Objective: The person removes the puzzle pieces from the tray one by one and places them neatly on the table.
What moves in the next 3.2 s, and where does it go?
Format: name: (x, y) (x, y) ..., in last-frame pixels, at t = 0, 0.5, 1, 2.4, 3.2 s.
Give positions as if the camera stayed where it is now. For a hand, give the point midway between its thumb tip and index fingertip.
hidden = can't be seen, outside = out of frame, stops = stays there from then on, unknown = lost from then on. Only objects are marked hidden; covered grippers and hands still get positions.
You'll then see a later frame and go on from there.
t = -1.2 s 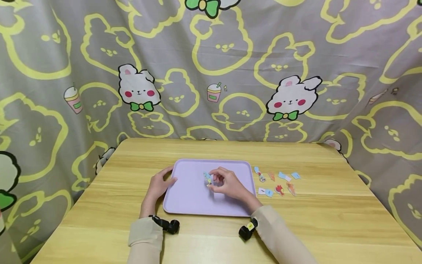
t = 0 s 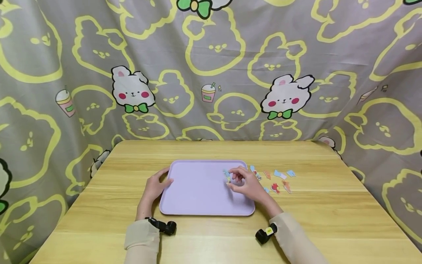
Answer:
light blue and yellow puzzle piece: (228, 176) (245, 176) (260, 178) (298, 183) hidden
right hand: (228, 180) (246, 180) (262, 181) (300, 189) unknown

